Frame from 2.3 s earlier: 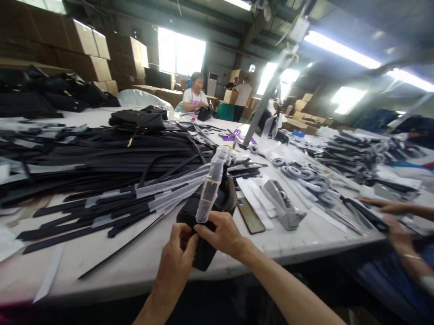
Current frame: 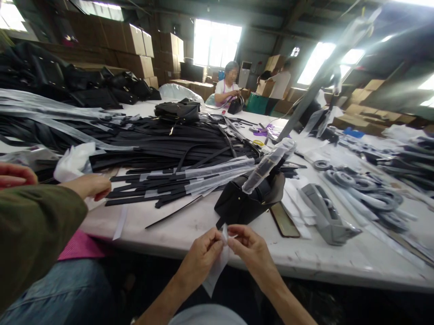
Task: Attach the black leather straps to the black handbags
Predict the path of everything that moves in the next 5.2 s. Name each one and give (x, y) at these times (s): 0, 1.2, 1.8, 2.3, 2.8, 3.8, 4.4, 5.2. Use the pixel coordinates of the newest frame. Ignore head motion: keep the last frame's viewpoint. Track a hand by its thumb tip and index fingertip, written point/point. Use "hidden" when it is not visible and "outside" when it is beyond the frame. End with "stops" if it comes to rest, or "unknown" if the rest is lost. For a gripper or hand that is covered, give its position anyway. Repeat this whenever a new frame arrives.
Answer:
black handbag with wrapped handle: (248, 199) (244, 193) (242, 193) (245, 191) (253, 188) (248, 190) (251, 190) (259, 196)
translucent white strap sleeve: (217, 264) (182, 258) (188, 258) (195, 257) (227, 208) (229, 213) (224, 225) (234, 219)
left hand: (224, 241)/(226, 249) (197, 233)/(192, 240) (198, 242)/(198, 249) (207, 239)/(208, 244) (233, 197)/(231, 203) (226, 216)/(231, 210) (218, 209)/(219, 219) (244, 203)/(234, 210)
right hand: (229, 238)/(229, 230) (217, 218)/(219, 223) (221, 217)/(220, 222) (219, 220)/(218, 226) (237, 208)/(231, 210) (238, 194)/(237, 207) (239, 195)/(242, 212) (352, 209)/(350, 214)

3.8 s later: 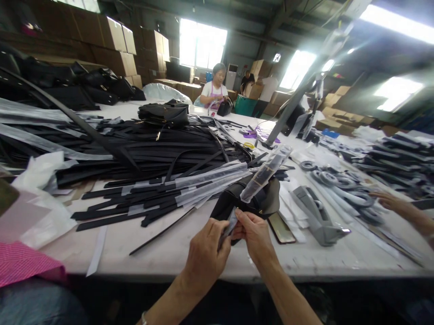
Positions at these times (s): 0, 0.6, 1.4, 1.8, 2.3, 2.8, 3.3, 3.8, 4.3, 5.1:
black handbag with wrapped handle: (247, 202) (249, 201) (256, 207) (257, 207) (255, 206) (248, 207) (244, 201) stops
translucent white strap sleeve: (227, 230) (224, 246) (232, 235) (235, 235) (234, 237) (233, 223) (231, 223) (223, 263) (221, 269) (218, 265)
piece of clear tape: hidden hidden hidden hidden (343, 237) (276, 225) (234, 215) (232, 219) (232, 220) (229, 221)
left hand: (224, 234)/(230, 227) (216, 228)/(218, 239) (243, 217)/(231, 224) (246, 219)/(235, 225) (243, 218)/(234, 224) (236, 221)/(232, 231) (234, 223)/(232, 234) (235, 224)/(236, 238) (233, 223)/(233, 237) (227, 226)/(232, 235)
right hand: (236, 209)/(236, 222) (238, 209)/(241, 228) (342, 210)/(340, 216) (339, 210)/(336, 211) (349, 234)/(345, 235) (282, 233)/(286, 242) (234, 217)/(241, 226) (230, 220)/(238, 224) (242, 227)/(227, 226) (235, 225)/(233, 232)

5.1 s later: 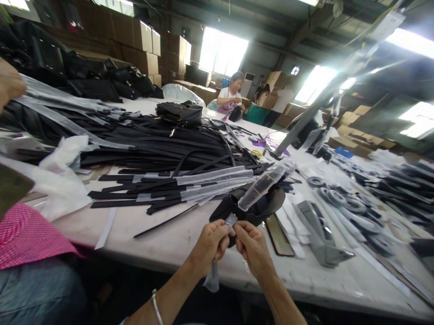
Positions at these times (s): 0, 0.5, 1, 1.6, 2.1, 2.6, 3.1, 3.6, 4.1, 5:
black handbag with wrapped handle: (247, 205) (250, 208) (261, 218) (259, 260) (246, 245) (229, 228) (246, 217) (247, 218) (245, 223) (248, 222)
translucent white strap sleeve: (216, 260) (226, 234) (269, 280) (323, 307) hidden hidden hidden hidden hidden hidden
translucent white strap sleeve: hidden hidden hidden hidden hidden hidden hidden (291, 223) (290, 224) (290, 285)
left hand: (229, 225)/(232, 234) (220, 214)/(222, 224) (264, 271)/(274, 238) (220, 241)/(230, 206) (214, 274)/(207, 244) (224, 248)/(219, 260) (235, 224)/(235, 230) (234, 231)/(233, 234) (220, 244)/(222, 238) (287, 255)/(284, 258)
right hand: (237, 226)/(234, 232) (246, 228)/(243, 238) (268, 234)/(276, 221) (295, 267)/(284, 243) (267, 192)/(266, 194) (253, 188)/(254, 183) (297, 227)/(296, 226) (289, 218)/(293, 217) (290, 217)/(294, 218) (289, 275)/(286, 264)

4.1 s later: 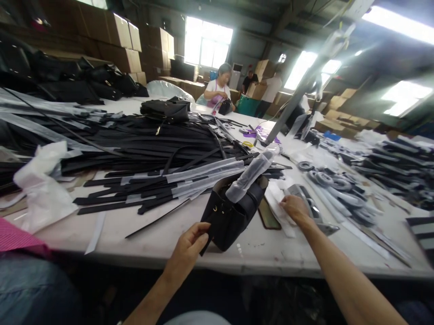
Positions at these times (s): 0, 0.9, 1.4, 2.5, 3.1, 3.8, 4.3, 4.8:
translucent white strap sleeve: (279, 208) (276, 262) (226, 279) (160, 291) (179, 286) (174, 285) (173, 286) (182, 278)
left hand: (208, 234)/(212, 228) (272, 235)/(270, 239) (237, 264)/(226, 268) (171, 270)/(170, 284) (185, 272)/(187, 276) (180, 273)/(181, 281) (179, 273)/(179, 287) (188, 266)/(190, 273)
right hand: (280, 202)/(283, 202) (274, 254)/(273, 244) (235, 254)/(236, 261) (200, 247)/(200, 246) (198, 250)/(198, 255) (202, 249)/(201, 251) (202, 248)/(203, 248) (199, 249)/(197, 251)

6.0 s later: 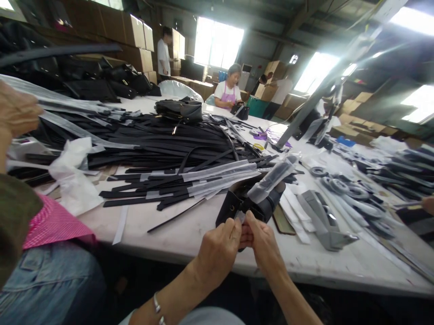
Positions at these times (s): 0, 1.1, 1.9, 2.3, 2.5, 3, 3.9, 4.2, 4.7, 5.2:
black handbag with wrapped handle: (250, 206) (260, 207) (262, 208) (262, 209) (260, 212) (255, 209) (249, 208) (249, 204) stops
translucent white strap sleeve: (239, 221) (236, 255) (243, 223) (241, 224) (238, 238) (239, 227) (229, 255) (229, 254) (238, 231) (240, 229)
piece of clear tape: hidden hidden hidden (353, 241) (354, 240) (255, 236) (239, 223) stops
left hand: (236, 231)/(242, 224) (250, 221)/(240, 232) (250, 221)/(238, 229) (248, 222)/(237, 229) (247, 224)/(236, 231) (242, 225)/(235, 233) (237, 223)/(238, 237) (237, 224)/(238, 237) (239, 228)/(239, 238) (238, 236)/(242, 238)
right hand: (243, 213)/(240, 229) (245, 215)/(247, 234) (343, 217)/(341, 218) (361, 236)/(357, 240) (355, 242)/(360, 251) (260, 237)/(261, 246) (237, 224)/(237, 231) (238, 226)/(240, 238) (246, 234)/(238, 230) (239, 231)/(244, 241)

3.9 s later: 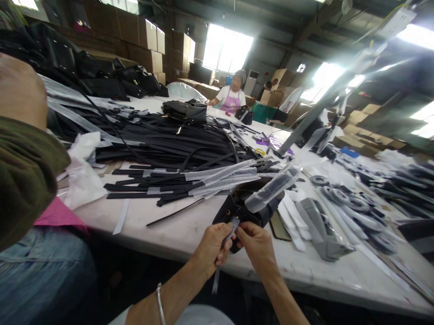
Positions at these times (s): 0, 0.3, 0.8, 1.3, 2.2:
translucent white strap sleeve: (223, 253) (223, 252) (233, 231) (235, 229) (223, 252)
left hand: (233, 223)/(233, 237) (233, 223)/(233, 237) (234, 228)/(234, 238) (233, 236)/(237, 238) (232, 225)/(230, 239)
right hand: (233, 224)/(232, 231) (234, 226)/(235, 238) (240, 234)/(234, 230) (234, 230)/(239, 241) (234, 233)/(234, 245)

